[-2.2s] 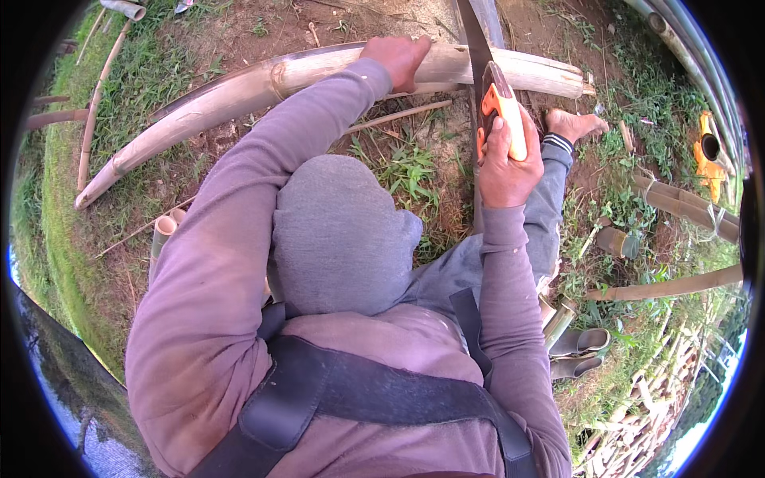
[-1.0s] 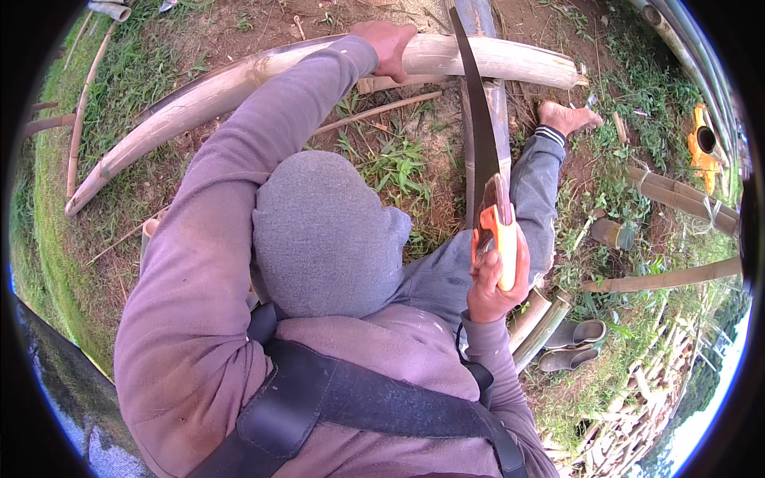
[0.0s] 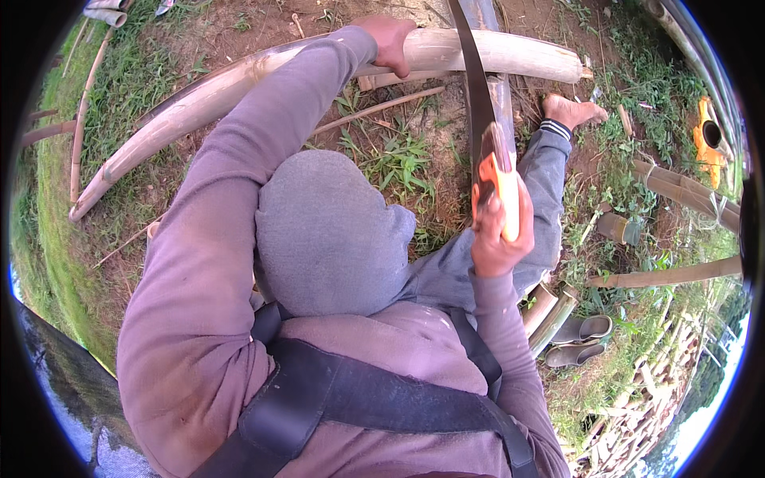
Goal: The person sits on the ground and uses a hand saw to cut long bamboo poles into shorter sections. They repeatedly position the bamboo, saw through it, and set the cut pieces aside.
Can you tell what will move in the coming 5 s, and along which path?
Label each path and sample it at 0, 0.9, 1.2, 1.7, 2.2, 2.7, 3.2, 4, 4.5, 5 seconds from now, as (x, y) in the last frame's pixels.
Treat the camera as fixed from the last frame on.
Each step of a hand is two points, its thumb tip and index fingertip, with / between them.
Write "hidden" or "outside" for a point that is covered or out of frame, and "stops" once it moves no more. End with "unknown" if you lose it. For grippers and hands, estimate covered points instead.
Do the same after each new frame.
hand saw with orange handle: (485, 119) (485, 78) (480, 54) (482, 63) (481, 56) (479, 45) (473, 39) (471, 87) (463, 90) (465, 119)
pale bamboo pole: (265, 69) (259, 77) (264, 73) (262, 71) (261, 70) (265, 68) (259, 72) (257, 101) (249, 100) (245, 108)
left hand: (397, 69)/(406, 31) (394, 71)/(395, 39) (404, 74)/(405, 43) (402, 74)/(405, 39) (407, 76)/(405, 43) (405, 75)/(405, 40) (399, 73)/(400, 37) (390, 100)/(397, 57) (372, 101)/(382, 52) (364, 105)/(371, 59)
right hand: (494, 196)/(515, 174) (501, 147)/(517, 133) (490, 110)/(501, 116) (493, 122)/(503, 124) (488, 117)/(496, 125) (486, 99)/(494, 103) (484, 84)/(493, 90) (482, 153)/(492, 151) (475, 152)/(489, 151) (473, 211)/(500, 200)

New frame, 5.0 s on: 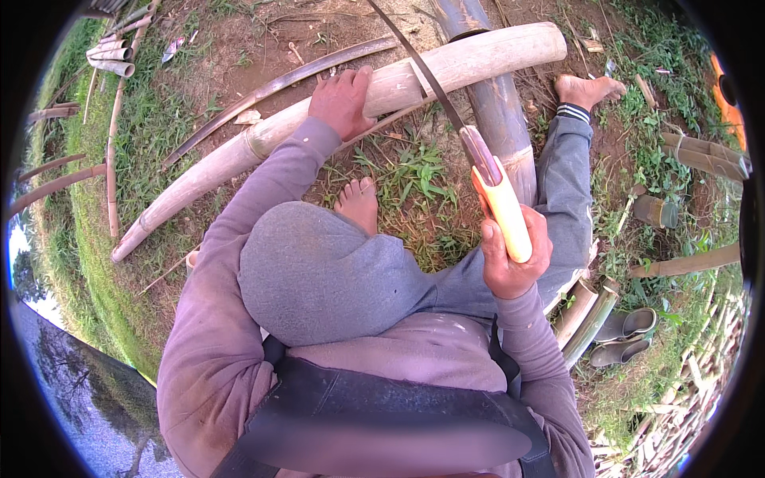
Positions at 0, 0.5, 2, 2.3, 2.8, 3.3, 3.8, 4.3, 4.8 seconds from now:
hand saw with orange handle: (459, 124) (464, 136) (425, 118) (428, 118) (575, 85) (537, 99) (536, 103) stops
pale bamboo pole: (258, 141) (260, 142) (246, 146) (250, 148) (252, 147) (250, 149) (247, 145) (285, 101) (294, 119)
short cracked bamboo offcut: hidden hidden hidden hidden (472, 54) (469, 57) (429, 21) (613, 309) (518, 451)
left hand: (373, 122)/(370, 75) (366, 117)/(361, 74) (351, 113)/(345, 72) (348, 119)/(345, 75) (351, 121)/(344, 77) (354, 121)/(346, 79) (357, 118)/(351, 76) (328, 104)/(316, 64) (333, 115)/(332, 69)
right hand: (480, 220)/(507, 204) (484, 234)/(507, 219) (438, 206)/(459, 193) (454, 199)/(476, 185) (545, 122)/(569, 118) (528, 93)/(554, 83) (407, 32)/(426, 22) (646, 349)/(645, 348) (617, 374)/(623, 372)

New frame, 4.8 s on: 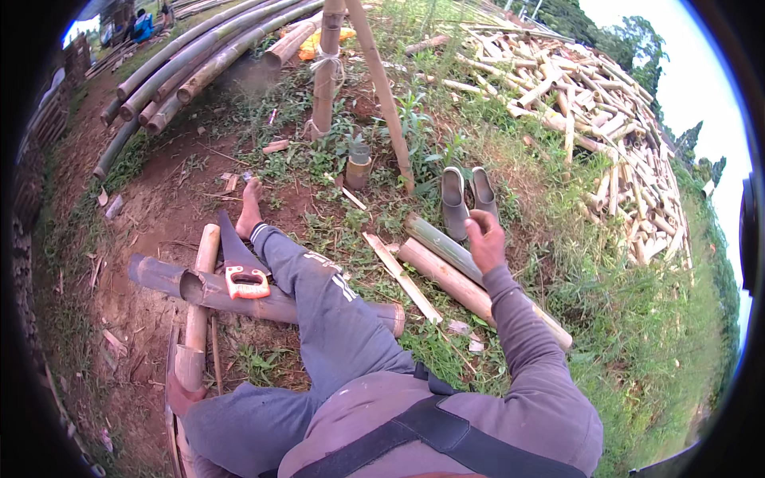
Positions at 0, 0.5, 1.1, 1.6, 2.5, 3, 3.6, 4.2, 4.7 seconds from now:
pale bamboo pole: (191, 412) outside outside outside outside outside outside stops
left hand: (198, 390)/(171, 370) (199, 404)/(157, 382) outside outside outside outside outside unknown
right hand: (466, 222)/(470, 213) (158, 369)/(161, 352) (172, 269)/(174, 273) (117, 322)/(125, 327) (195, 362)/(192, 360) (171, 430)/(173, 424) (249, 374)/(246, 364) (208, 322)/(190, 300) unknown

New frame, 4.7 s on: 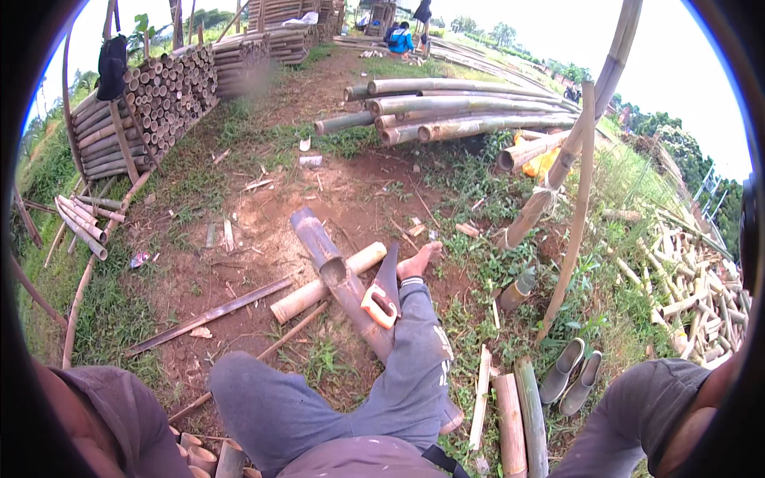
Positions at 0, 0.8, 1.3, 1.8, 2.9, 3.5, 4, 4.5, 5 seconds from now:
long speckled bamboo pole: (534, 148) (534, 148) (534, 148) (534, 148) (541, 165) (538, 165) (535, 165) (529, 162) (517, 175)
right hand: (692, 375)/(742, 274) (610, 281)/(642, 238) (507, 208)/(518, 196) (509, 173)/(531, 175) (539, 185)/(534, 195) (531, 161)/(532, 168) (537, 162)/(528, 168) (532, 166)/(516, 163) (526, 181)/(505, 175)

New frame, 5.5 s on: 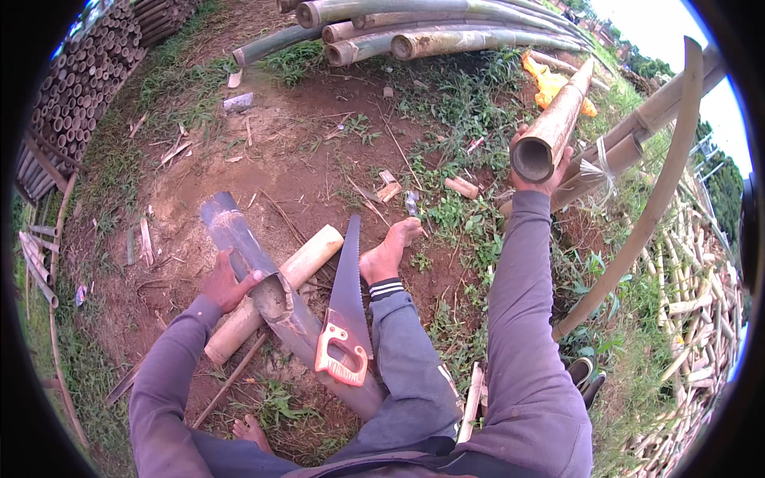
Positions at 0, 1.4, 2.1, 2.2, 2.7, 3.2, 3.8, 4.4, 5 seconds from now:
hand saw with orange handle: (345, 313) (345, 313) (345, 313) (345, 313) (345, 313) (345, 313) (343, 317) (357, 347) (359, 338)
long speckled bamboo pole: (556, 119) (416, 119) (218, 271) (239, 259) (276, 220) (270, 226) (256, 240) (229, 211) (283, 133)
left hand: (259, 276)/(228, 249) (183, 322)/(149, 231) (132, 406)/(96, 342) (110, 417)/(76, 367) (107, 415)/(77, 379) (131, 389)/(102, 356) (146, 386)/(114, 355) (128, 368)/(89, 316) (119, 304)/(98, 242)
right hand: (572, 152)/(543, 124) (371, 246)/(371, 238) (343, 178)/(313, 168) (248, 246)/(237, 222) (172, 339)/(189, 321) (313, 399)/(321, 379) (341, 357)/(356, 330) (375, 365)/(380, 366) (373, 360)/(377, 360)

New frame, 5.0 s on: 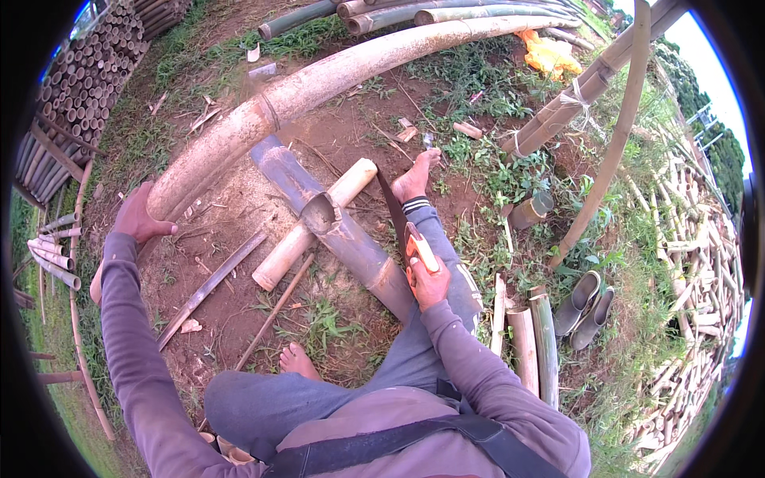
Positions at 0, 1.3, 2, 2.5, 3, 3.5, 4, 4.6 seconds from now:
hand saw with orange handle: (404, 227) (374, 222) (374, 222) (376, 215) (403, 257) (251, 321) (233, 311) (226, 312)
long speckled bamboo pole: (329, 78) (301, 184) (301, 192) (288, 229) (282, 223) (265, 199) (255, 190) (256, 189)
left hand: (171, 234)/(148, 183) (174, 374)/(148, 297) (196, 342)/(170, 309) (235, 331)/(206, 296) (230, 322)/(199, 287) (205, 304)/(178, 269) (193, 267)/(170, 250) (216, 216)/(201, 225)
right hand: (413, 259)/(416, 260) (439, 99)/(399, 87) (341, 229)/(355, 215) (381, 241)/(395, 221) (423, 291)/(431, 285) (323, 338)/(328, 318) (304, 330)/(309, 304) (300, 338)/(305, 298)

